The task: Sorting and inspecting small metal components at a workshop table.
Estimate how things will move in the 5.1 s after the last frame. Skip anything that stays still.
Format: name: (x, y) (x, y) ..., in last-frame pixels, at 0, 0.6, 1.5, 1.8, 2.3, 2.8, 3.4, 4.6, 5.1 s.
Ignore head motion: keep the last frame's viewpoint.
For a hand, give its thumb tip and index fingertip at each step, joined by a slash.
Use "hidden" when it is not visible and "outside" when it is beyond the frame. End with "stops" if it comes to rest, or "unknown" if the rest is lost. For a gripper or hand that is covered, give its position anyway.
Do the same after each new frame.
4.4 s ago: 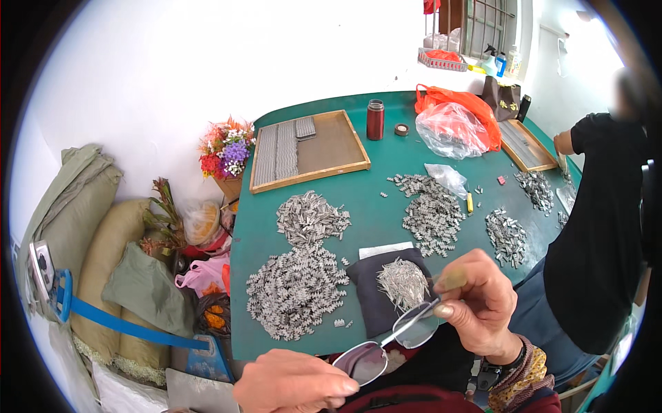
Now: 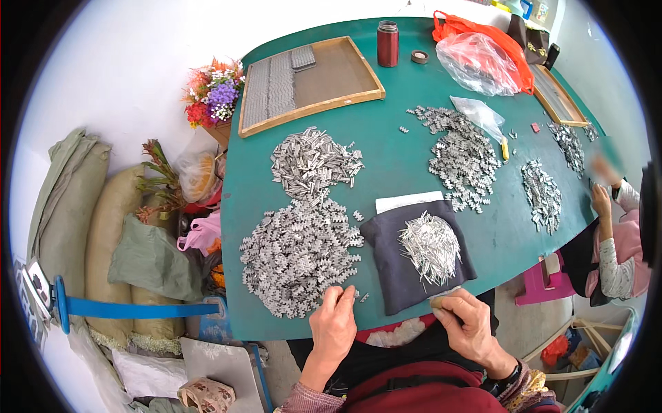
metal watch band segment: hidden (382, 311) (401, 322) (399, 319) (390, 317) (385, 315) (384, 322) (390, 320) (381, 320)
left hand: (350, 301)/(351, 290) (380, 317)/(374, 307) (392, 324)/(402, 315) (393, 324)/(401, 314) (385, 323)/(389, 309) (376, 318)/(388, 310) (370, 317)/(384, 320) (382, 318)/(387, 320) (376, 320)/(380, 320)
right hand: (439, 310)/(437, 303) (400, 323)/(398, 315) (409, 322)/(407, 321) (407, 322)/(407, 322) (400, 323)/(399, 319) (399, 317)/(401, 313) (396, 320)/(396, 319) (406, 314)/(408, 308) (428, 282)/(421, 257)

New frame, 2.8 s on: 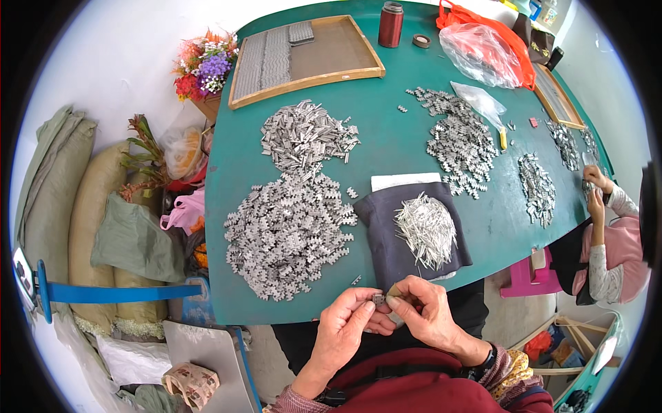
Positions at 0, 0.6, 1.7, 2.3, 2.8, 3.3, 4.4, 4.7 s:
left hand: (370, 302)/(381, 294) (363, 301)/(378, 304) (375, 302)/(379, 305) (369, 304)/(372, 304) (367, 303)/(370, 301) (381, 299)/(385, 297) (371, 299)/(374, 294) (372, 301)/(377, 296)
right hand: (393, 301)/(395, 297) (389, 304)/(390, 303) (401, 299)/(402, 292) (422, 266)/(416, 240) (453, 230)/(458, 229) (451, 224)/(452, 224) (441, 276)/(443, 271) (440, 276)/(440, 269)

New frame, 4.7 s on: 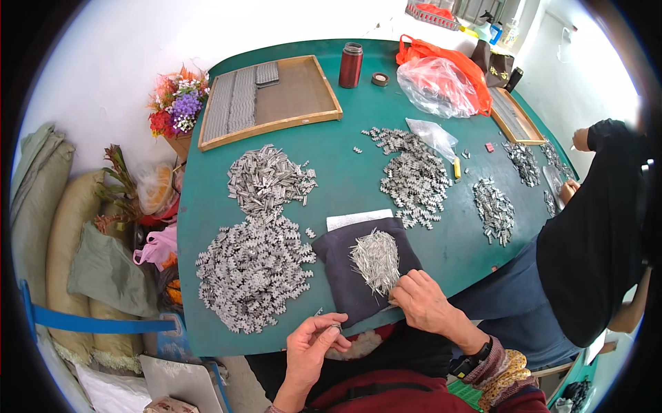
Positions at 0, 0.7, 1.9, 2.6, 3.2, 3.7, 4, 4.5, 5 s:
metal watch band segment: (336, 325) (332, 329) (311, 335) (308, 337) (303, 339) (304, 337) (299, 332) (295, 324) (305, 327)
left hand: (334, 329)/(339, 325) (331, 330)/(336, 327) (314, 342)/(314, 333) (311, 345)/(311, 335) (303, 342)/(306, 339) (302, 339)/(305, 337) (299, 334)/(303, 331) (294, 326)/(296, 323) (306, 333)/(303, 328)
right hand: (399, 302)/(398, 296) (399, 292)/(394, 287) (364, 322)/(349, 309) (348, 320)/(334, 311) (331, 318)/(326, 311) (318, 303)/(308, 297) (311, 306)/(308, 300) (322, 331)/(306, 322) (317, 329)/(320, 323)

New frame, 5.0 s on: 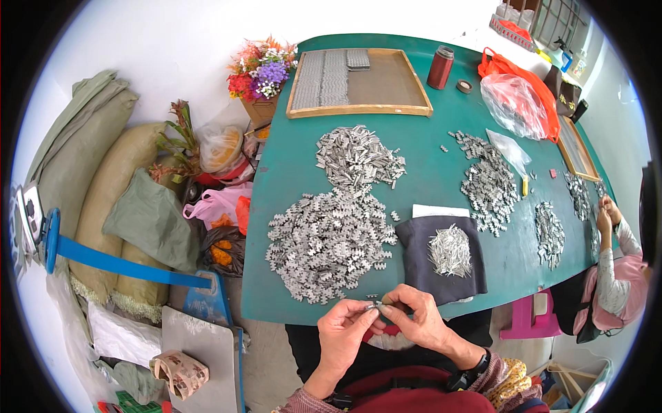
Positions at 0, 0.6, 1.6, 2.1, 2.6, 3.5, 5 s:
metal watch band segment: (373, 306) (375, 308) (361, 306) (363, 298) (363, 299) (373, 309) (353, 310)
small metal link: hidden hidden (381, 260) (383, 291) (378, 310) hidden hidden
left hand: (373, 312)/(371, 306) (367, 310)/(371, 308) (363, 309)/(368, 304) (364, 300)/(370, 297) (367, 302)/(370, 297) (379, 312)/(382, 305) (362, 313)/(362, 303)
right hand: (385, 310)/(388, 305) (386, 310)/(388, 308) (388, 270)/(392, 269) (390, 289)/(390, 291) (389, 315)/(387, 306) (388, 307)/(388, 303) (376, 285)/(383, 278)

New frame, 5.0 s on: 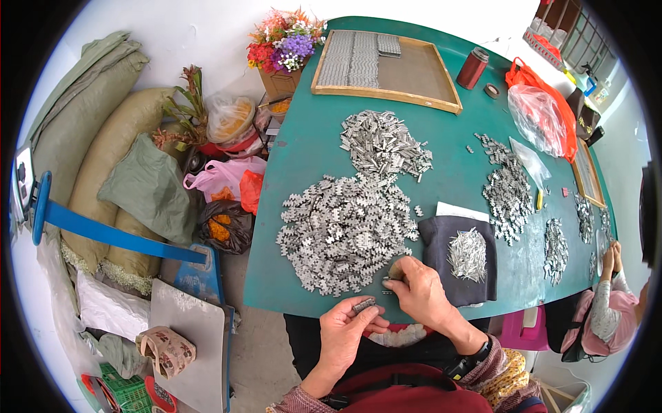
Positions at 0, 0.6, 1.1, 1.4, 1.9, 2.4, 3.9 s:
metal watch band segment: (364, 305) (381, 305) (394, 306) (405, 301) (414, 303) (413, 305) (423, 307)
left hand: (374, 309)/(374, 298) (387, 307)/(391, 300) (402, 308)/(405, 301) (413, 304)/(415, 299) (423, 307)/(425, 301) (421, 309)/(424, 303) (431, 310)/(433, 305)
right hand: (391, 281)/(399, 274) (400, 307)/(402, 298) (416, 308)/(416, 299) (472, 282)/(474, 275) (468, 288)/(466, 276) (456, 283)/(452, 275) (446, 301)/(448, 295)

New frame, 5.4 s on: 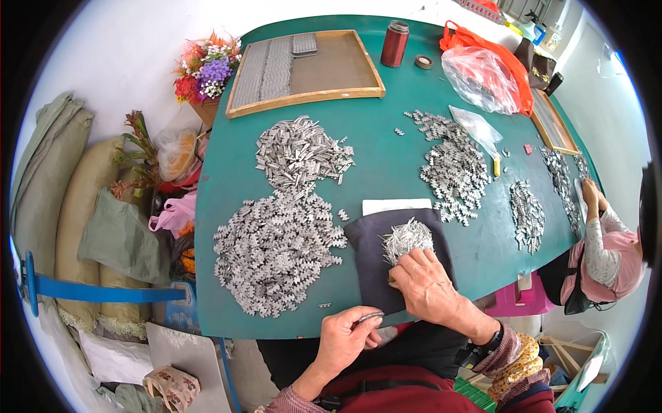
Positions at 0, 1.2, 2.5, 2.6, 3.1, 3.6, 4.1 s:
metal watch band segment: (370, 316) (379, 316) (370, 320) (374, 318) (384, 312) (372, 314) (386, 300)
left hand: (378, 318)/(379, 315) (383, 318)/(385, 319) (380, 322)/(382, 321) (382, 320)/(384, 319) (390, 315)/(393, 313) (380, 317)/(383, 314) (390, 304)/(392, 303)
right hand: (398, 284)/(400, 281) (394, 317)/(384, 305) (397, 263)/(398, 255) (401, 261)/(401, 254) (411, 272)/(410, 268) (390, 270)/(393, 266) (421, 252)/(418, 237)

